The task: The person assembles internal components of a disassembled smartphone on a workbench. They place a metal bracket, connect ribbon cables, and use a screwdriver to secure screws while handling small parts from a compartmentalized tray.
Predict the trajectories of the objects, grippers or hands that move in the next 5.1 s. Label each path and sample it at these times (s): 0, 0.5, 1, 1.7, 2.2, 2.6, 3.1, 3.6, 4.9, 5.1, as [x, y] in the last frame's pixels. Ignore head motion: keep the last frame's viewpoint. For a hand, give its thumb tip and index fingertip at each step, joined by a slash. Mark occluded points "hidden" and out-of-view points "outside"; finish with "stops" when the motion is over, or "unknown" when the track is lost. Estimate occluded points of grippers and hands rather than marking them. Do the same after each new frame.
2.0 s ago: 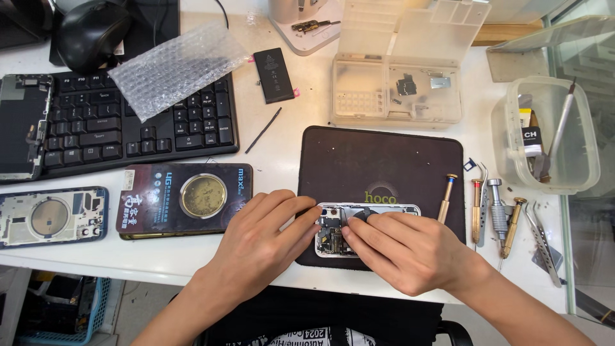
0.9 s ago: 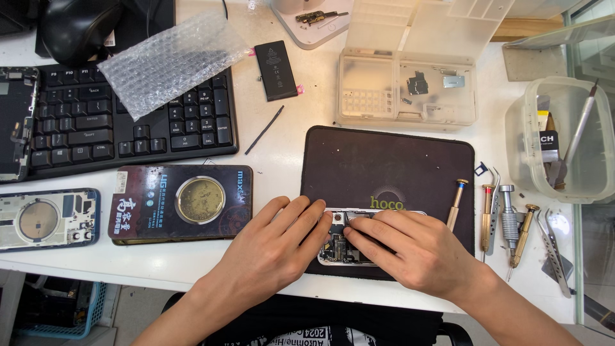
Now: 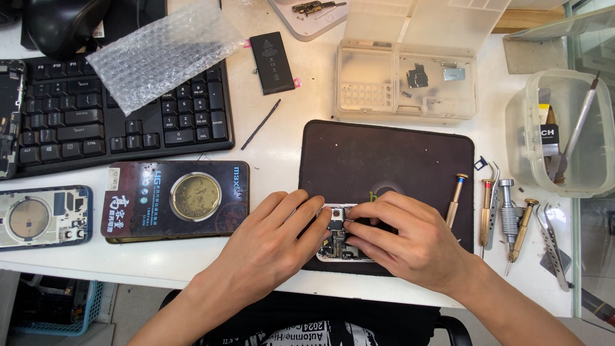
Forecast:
left hand: [322, 237]/[321, 211] [318, 259]/[336, 233] [320, 269]/[337, 251] [319, 269]/[334, 249] [323, 272]/[338, 251] [321, 269]/[337, 249] [333, 266]/[332, 225] [334, 261]/[327, 213] stops
right hand: [350, 245]/[349, 227] [348, 240]/[349, 222] [355, 238]/[347, 223] [348, 241]/[346, 225] [348, 241]/[346, 225] [352, 240]/[345, 226] [355, 240]/[346, 226] [355, 233]/[348, 216] [360, 240]/[350, 225] [360, 242]/[350, 226]

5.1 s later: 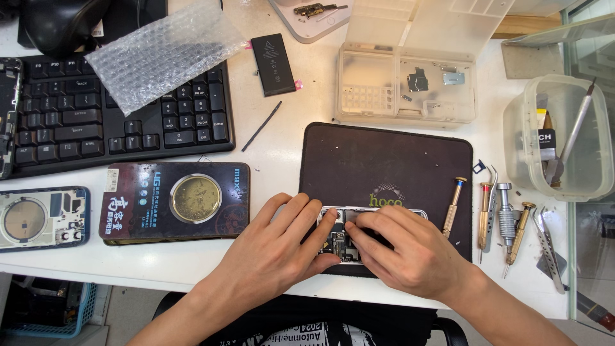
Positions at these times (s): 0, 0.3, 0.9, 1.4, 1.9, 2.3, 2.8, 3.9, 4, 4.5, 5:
left hand: [337, 263]/[329, 214] [334, 265]/[340, 235] [331, 266]/[339, 236] [323, 263]/[336, 241] [321, 262]/[332, 243] [320, 259]/[333, 245] [314, 262]/[339, 242] [316, 268]/[335, 243] [321, 271]/[335, 243] [323, 269]/[336, 239] [321, 267]/[331, 242]
right hand: [360, 244]/[350, 228] [360, 246]/[349, 227] [360, 245]/[349, 226] [359, 243]/[348, 225] [359, 244]/[347, 225] [358, 244]/[345, 226] [359, 244]/[346, 225] [353, 232]/[341, 210] [353, 232]/[343, 208] [416, 236]/[404, 203] [518, 218]/[525, 201]

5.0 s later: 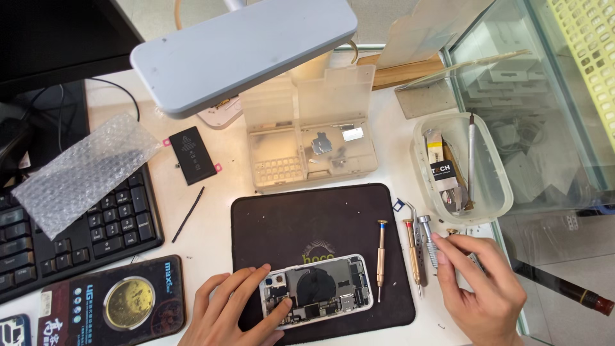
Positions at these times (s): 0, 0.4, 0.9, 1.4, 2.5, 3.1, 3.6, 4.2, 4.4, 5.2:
left hand: [283, 337]/[287, 308] [277, 313]/[291, 305] [283, 303]/[263, 276] [284, 306]/[265, 280] [348, 186]/[349, 145] [353, 168]/[342, 126] [362, 164]/[348, 120] [350, 162]/[341, 121] [350, 167]/[338, 128] [366, 166]/[350, 120]
right hand: [441, 250]/[439, 235] [446, 252]/[445, 236] [443, 255]/[442, 237] [443, 256]/[440, 239] [430, 269]/[423, 253] [426, 268]/[422, 256] [424, 269]/[419, 255] stops

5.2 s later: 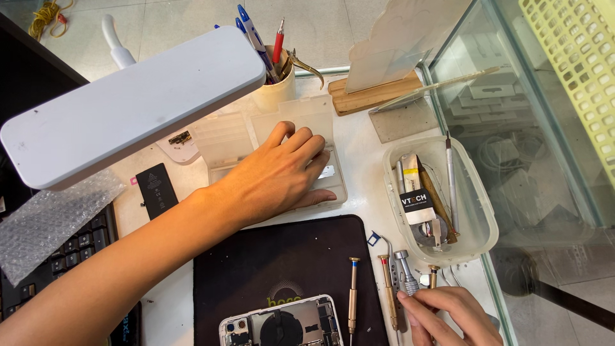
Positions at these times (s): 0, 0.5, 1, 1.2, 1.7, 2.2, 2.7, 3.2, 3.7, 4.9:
gold screwdriver with red band: [390, 295] [390, 295] [390, 295] [390, 295] [390, 295] [390, 295] [383, 299] [423, 281] [365, 161] [316, 228]
left hand: [335, 202]/[317, 153] [331, 198]/[318, 161] [321, 183]/[318, 158] [311, 173]/[321, 160] [315, 166]/[321, 154] [266, 333]/[263, 302] [232, 344]/[227, 326] outside/[224, 335] [207, 337]/[199, 320] [226, 312]/[220, 280]
right hand: [411, 309]/[403, 296] [412, 306]/[405, 288] [412, 309]/[403, 290] [412, 310]/[403, 291] [413, 308]/[405, 289] [399, 312]/[402, 292] [386, 302]/[395, 298] [417, 265]/[426, 267] [354, 153]/[377, 138] [317, 215]/[333, 203]

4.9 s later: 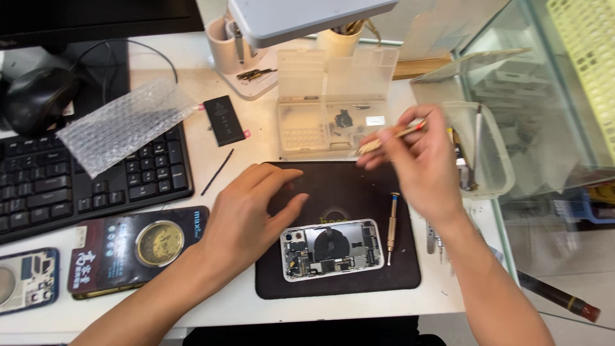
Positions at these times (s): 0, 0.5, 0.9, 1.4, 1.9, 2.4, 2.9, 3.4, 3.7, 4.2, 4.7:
gold screwdriver with red band: [388, 138] [336, 180] [335, 180] [352, 168] [367, 154] [414, 131] [415, 114] [379, 96] [374, 99] [373, 98] [366, 100]
left hand: [301, 202]/[297, 176] [310, 207]/[302, 201] [307, 208]/[302, 204] [293, 211]/[300, 196] [260, 216]/[286, 189] [270, 227]/[293, 194] [275, 228]/[301, 199] [297, 207]/[289, 201] [301, 202]/[292, 188] [301, 202]/[293, 194] [301, 203]/[295, 195]
right hand: [387, 131]/[401, 123] [336, 178]/[348, 168] [334, 178]/[346, 169] [351, 167]/[361, 155] [367, 159]/[382, 141] [407, 136]/[433, 118] [407, 117]/[427, 107] [378, 103]/[381, 98] [376, 105]/[374, 100] [375, 105]/[372, 99] [367, 107]/[363, 105]

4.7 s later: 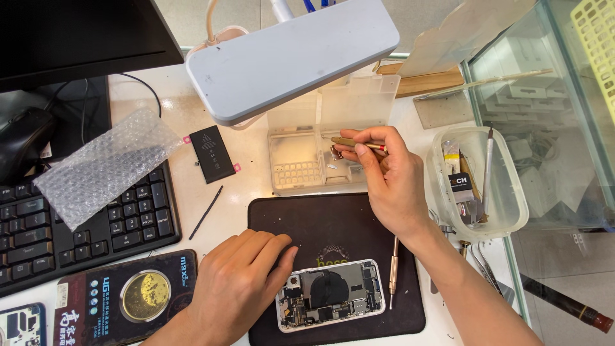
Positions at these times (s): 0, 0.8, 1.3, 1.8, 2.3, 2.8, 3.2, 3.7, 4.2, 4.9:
gold screwdriver with red band: [357, 144] [387, 204] [377, 219] [410, 204] [430, 197] [426, 198] [423, 200] [421, 201] [407, 205] [370, 195]
left hand: [291, 255]/[283, 245] [322, 248]/[313, 208] [344, 241]/[336, 232] [337, 234]/[331, 229] [316, 233]/[335, 211] [308, 237]/[329, 216] [303, 233]/[327, 213] [302, 232]/[323, 209] [294, 264]/[316, 227] [303, 317]/[304, 297]
right hand: [360, 145]/[356, 142] [390, 202]/[386, 189] [379, 218]/[374, 205] [410, 202]/[407, 185] [430, 193]/[430, 177] [425, 193]/[425, 176] [421, 195]/[421, 178] [420, 196]/[419, 180] [396, 207]/[400, 182] [365, 196]/[370, 169]

